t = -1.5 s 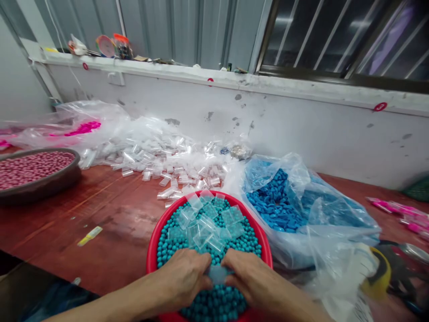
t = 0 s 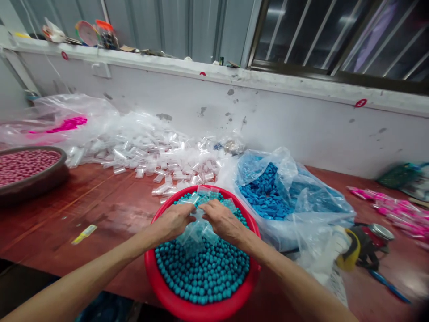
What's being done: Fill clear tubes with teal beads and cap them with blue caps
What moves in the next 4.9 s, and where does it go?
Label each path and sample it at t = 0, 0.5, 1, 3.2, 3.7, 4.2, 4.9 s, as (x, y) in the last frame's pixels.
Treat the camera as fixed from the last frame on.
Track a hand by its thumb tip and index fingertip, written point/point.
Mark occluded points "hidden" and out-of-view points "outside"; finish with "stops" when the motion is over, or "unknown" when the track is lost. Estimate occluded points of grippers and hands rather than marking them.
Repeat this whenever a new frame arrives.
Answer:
large clear plastic bag of blue caps: (285, 202) (285, 202) (285, 202) (291, 193) (287, 195) (282, 197) (276, 198)
left hand: (193, 217)/(194, 218) (196, 235)/(191, 242) unknown
right hand: (204, 219)/(197, 212) (205, 248)/(201, 233) (210, 217)/(212, 198) (298, 166)/(303, 155) unknown

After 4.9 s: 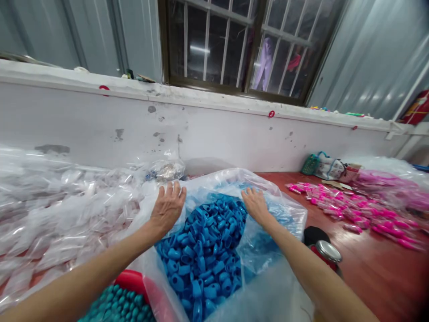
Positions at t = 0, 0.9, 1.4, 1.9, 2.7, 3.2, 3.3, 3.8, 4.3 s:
large clear plastic bag of blue caps: (218, 246) (229, 242) stops
handful of blue caps: hidden hidden (200, 220) (165, 249) outside outside stops

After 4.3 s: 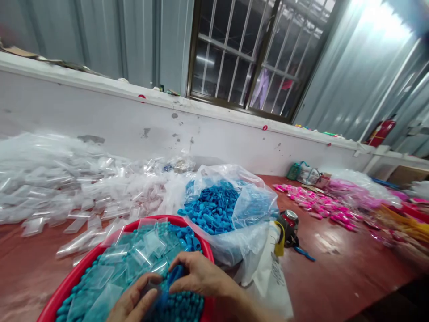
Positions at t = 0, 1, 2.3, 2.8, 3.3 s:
clear tube: (160, 298) hidden hidden hidden (156, 279)
blue cap: (176, 274) hidden hidden hidden (165, 260)
left hand: (159, 286)/(164, 283) (165, 293)/(166, 296) unknown
right hand: (166, 293)/(164, 279) (170, 276)/(165, 279) unknown

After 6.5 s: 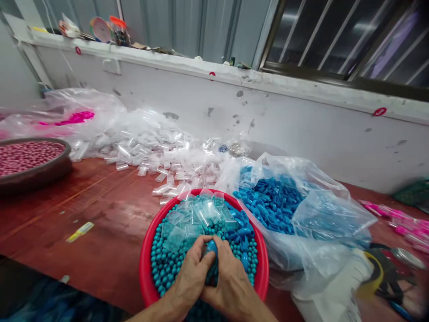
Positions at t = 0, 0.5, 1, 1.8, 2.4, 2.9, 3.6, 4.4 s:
clear tube: (211, 267) (204, 261) (170, 258) (112, 252) stops
blue cap: (211, 247) (203, 244) (140, 225) (95, 264) stops
clear tube: hidden hidden hidden (207, 258) (216, 249) (212, 256) (201, 247) hidden
left hand: (216, 251)/(218, 239) (208, 247)/(212, 239) (146, 222)/(148, 209) (205, 262)/(204, 264) (221, 246)/(217, 251) (218, 254)/(217, 249) (204, 242)/(200, 231) (220, 251)/(215, 250)
right hand: (204, 281)/(211, 237) (196, 282)/(204, 235) (213, 249)/(207, 235) (231, 253)/(225, 253) (230, 247)/(223, 238) (223, 250)/(214, 246) (210, 248)/(213, 244) (241, 243)/(235, 241)

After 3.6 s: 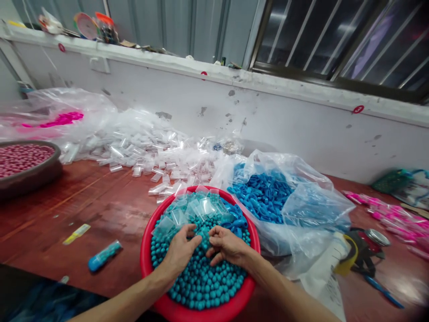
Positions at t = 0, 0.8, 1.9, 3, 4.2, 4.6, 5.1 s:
clear tube: (198, 240) hidden (202, 249) stops
blue cap: hidden (235, 230) (222, 230) (206, 234) stops
left hand: (201, 235)/(196, 225) (216, 243)/(212, 242) (209, 244)/(208, 239) (208, 241)/(209, 229) (209, 240)/(211, 229) (208, 239)/(209, 230) (209, 238)/(208, 234)
right hand: (206, 240)/(210, 236) (235, 233)/(230, 232) (220, 233)/(219, 226) (213, 235)/(205, 231) (217, 243)/(207, 241) (215, 239)/(212, 236) (216, 248)/(208, 241)

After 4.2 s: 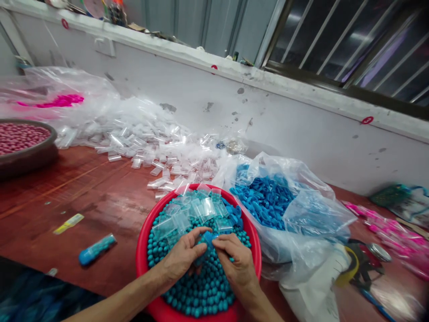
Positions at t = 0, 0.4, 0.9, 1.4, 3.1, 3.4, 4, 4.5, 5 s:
clear tube: (202, 253) (202, 253) (200, 254) (203, 250) hidden (128, 222) (134, 219) stops
blue cap: (208, 239) (208, 240) (206, 239) (207, 235) hidden hidden (125, 215) stops
clear tube: hidden hidden hidden hidden hidden hidden (185, 218) (187, 232) (196, 242)
right hand: (218, 247)/(208, 245) (216, 243)/(213, 238) (217, 252)/(209, 244) (201, 263)/(207, 228) (219, 239)/(214, 228) (187, 248)/(179, 247) (210, 260)/(204, 245) (197, 252)/(192, 240) (204, 247)/(204, 233)

